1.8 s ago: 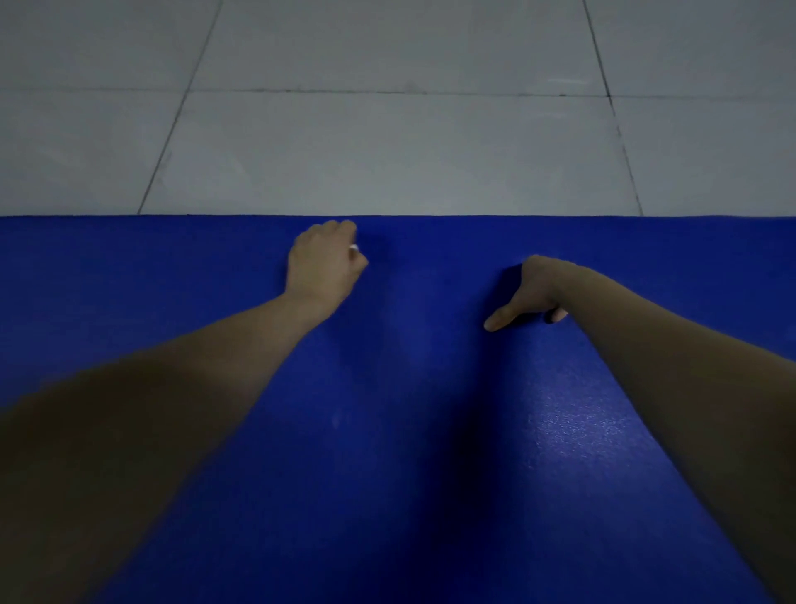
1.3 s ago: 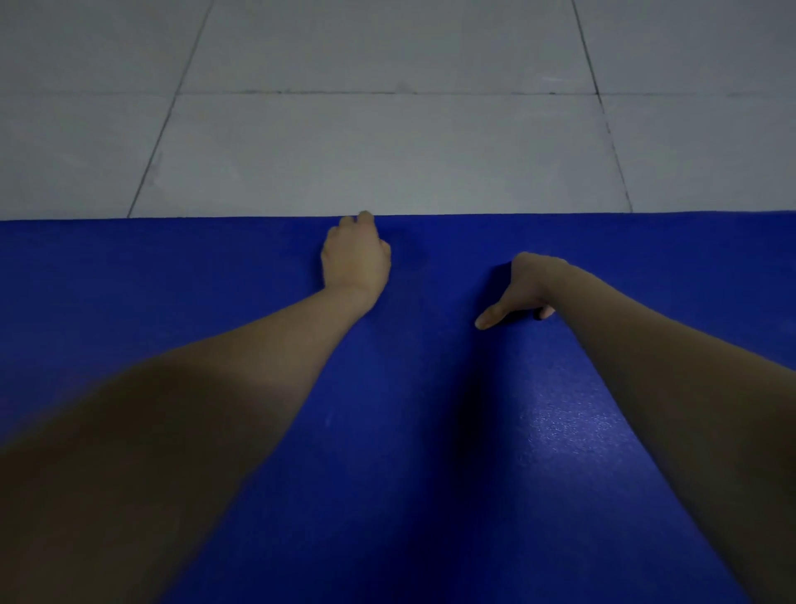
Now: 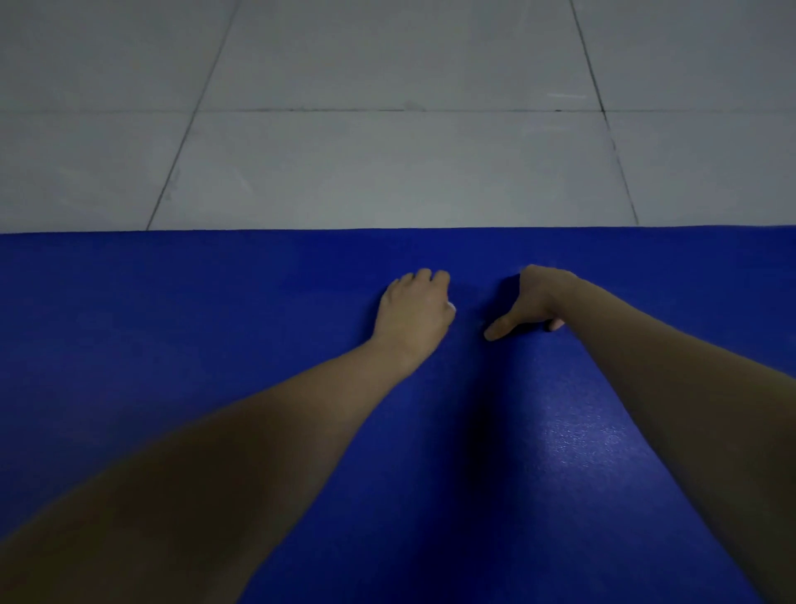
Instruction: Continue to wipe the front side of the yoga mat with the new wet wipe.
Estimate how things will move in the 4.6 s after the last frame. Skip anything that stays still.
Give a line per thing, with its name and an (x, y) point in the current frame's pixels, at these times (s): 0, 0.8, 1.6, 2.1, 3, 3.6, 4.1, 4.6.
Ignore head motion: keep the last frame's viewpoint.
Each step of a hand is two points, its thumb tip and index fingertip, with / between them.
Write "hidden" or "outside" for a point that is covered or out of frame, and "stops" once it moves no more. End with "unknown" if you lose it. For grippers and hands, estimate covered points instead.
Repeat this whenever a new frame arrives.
white wet wipe: (450, 306) (469, 332) (424, 345) (311, 350) (342, 380) (435, 412) (270, 414) hidden
left hand: (440, 292)/(433, 295) (462, 319)/(449, 319) (418, 340)/(405, 345) (300, 351)/(290, 351) (334, 387)/(333, 383) (426, 419)/(424, 414) (263, 421)/(259, 424) (452, 486)/(451, 476)
right hand: (483, 340)/(524, 302) (484, 337)/(532, 315) (483, 339)/(531, 312) (479, 340)/(532, 316) (471, 500)/(508, 414) (473, 500)/(502, 425) (472, 500)/(505, 421) (477, 489)/(507, 421)

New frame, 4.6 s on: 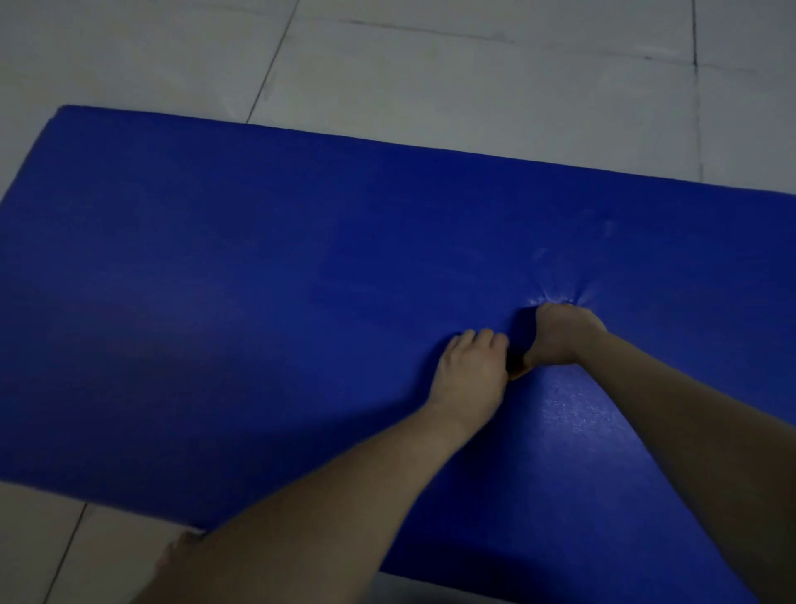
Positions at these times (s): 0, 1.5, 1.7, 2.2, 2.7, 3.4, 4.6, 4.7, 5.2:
white wet wipe: hidden (320, 349) (327, 356) (317, 368) (307, 381) (347, 411) (295, 430) (317, 436) (314, 451)
left hand: (487, 368)/(488, 360) (311, 354)/(310, 359) (321, 359)/(318, 360) (458, 424)/(459, 415) (305, 378)/(299, 385) (337, 416)/(337, 419) (290, 426)/(279, 428) (315, 434)/(306, 436) (442, 536)/(437, 517)
right hand: (507, 374)/(541, 331) (505, 374)/(543, 330) (505, 378)/(548, 341) (500, 381)/(545, 338) (504, 391)/(547, 377) (469, 525)/(515, 457) (467, 527)/(511, 462) (469, 528)/(511, 463) (472, 519)/(509, 460)

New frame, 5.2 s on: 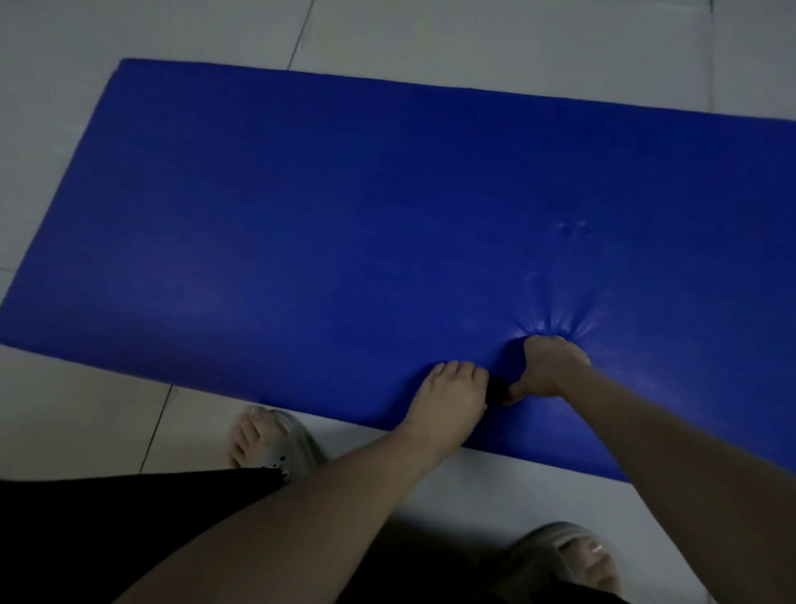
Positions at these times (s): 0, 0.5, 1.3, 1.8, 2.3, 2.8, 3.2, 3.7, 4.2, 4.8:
blue yoga mat: (460, 247) (460, 247) (460, 247) (460, 247) (459, 246) (457, 246) (579, 167) (626, 311) (582, 341) (582, 341)
white wet wipe: (362, 347) (360, 358) (360, 395) (434, 411) (383, 385) (329, 357) (497, 326) (606, 463) (543, 452) (514, 442)
left hand: (472, 416)/(467, 398) (360, 353)/(350, 354) (357, 389)/(352, 389) (431, 412)/(426, 403) unknown
right hand: (498, 399)/(530, 357) (499, 402)/(532, 359) (496, 402)/(531, 359) (496, 400)/(525, 394) unknown

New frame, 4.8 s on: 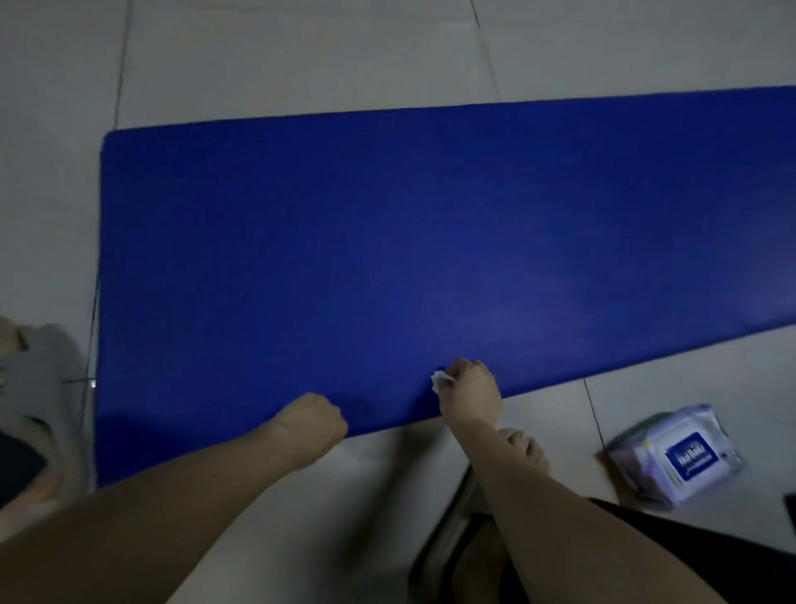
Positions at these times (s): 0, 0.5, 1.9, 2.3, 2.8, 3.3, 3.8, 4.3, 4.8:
white wet wipe: (442, 381) (468, 426) (530, 396) (374, 416) (515, 364) (323, 406) (500, 334) (323, 379) (474, 315)
left hand: (311, 420)/(312, 436) (355, 504)/(350, 492) (323, 437)/(316, 386) (322, 437)/(315, 385) (309, 413)/(283, 362) (310, 411)/(285, 354) stops
right hand: (444, 370)/(452, 378) (467, 414)/(479, 430) (532, 394)/(540, 405) (373, 417)/(378, 427) (521, 357)/(526, 373) (325, 407)/(333, 419) (503, 329)/(508, 341) (328, 379)/(339, 385) (478, 311)/(482, 323)

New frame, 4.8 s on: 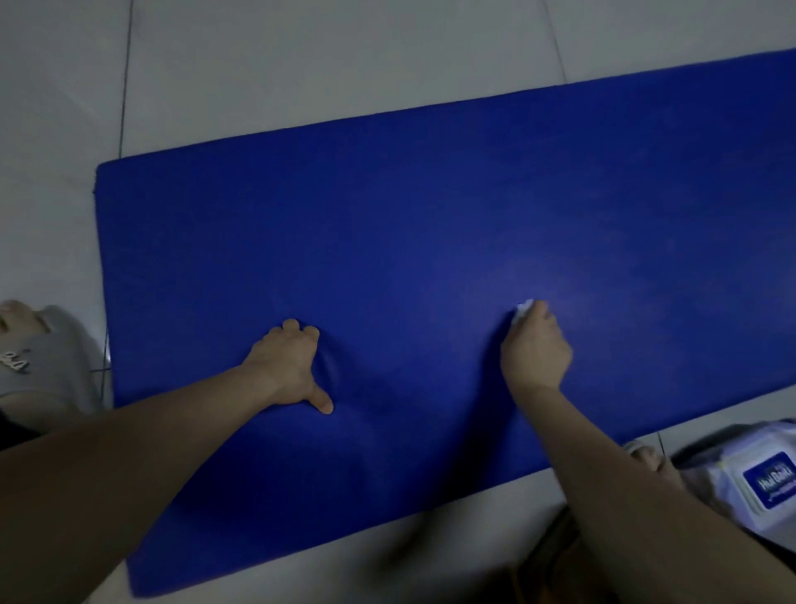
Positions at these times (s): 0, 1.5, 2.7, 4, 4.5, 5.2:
white wet wipe: (522, 311) (436, 286) (520, 236) (336, 257) (462, 214) (313, 246)
left hand: (336, 415)/(313, 353) (303, 360)/(287, 292) (301, 359)/(286, 296) (296, 317)/(281, 269) (299, 316)/(285, 264) (298, 316)/(286, 265)
right hand: (528, 307)/(531, 320) (441, 286)/(449, 298) (525, 232)/(530, 247) (345, 258)/(349, 268) (472, 212)/(477, 225) (321, 239)/(334, 253)

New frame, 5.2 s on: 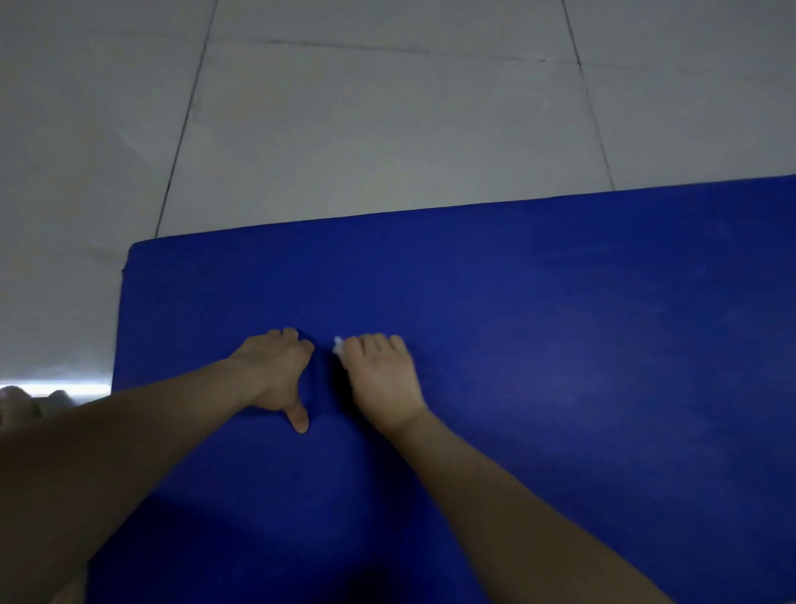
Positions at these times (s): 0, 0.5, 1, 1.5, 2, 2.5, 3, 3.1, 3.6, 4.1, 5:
white wet wipe: (340, 349) (543, 288) (333, 324) (537, 275) (331, 298) (545, 249) (330, 281) (390, 254) (422, 236) (437, 229) (379, 225)
left hand: (314, 429)/(308, 362) (315, 430)/(305, 366) (312, 429)/(307, 363) (314, 377)/(281, 329) (313, 374)/(283, 315) stops
right hand: (349, 343)/(361, 357) (550, 289)/(554, 302) (347, 320)/(354, 330) (545, 274)/(548, 288) (341, 296)/(350, 306) (553, 247)/(557, 259) (347, 277)/(355, 290) (400, 256)/(407, 268) (430, 244)/(432, 242) (447, 239)/(449, 240) (391, 233)/(392, 233)

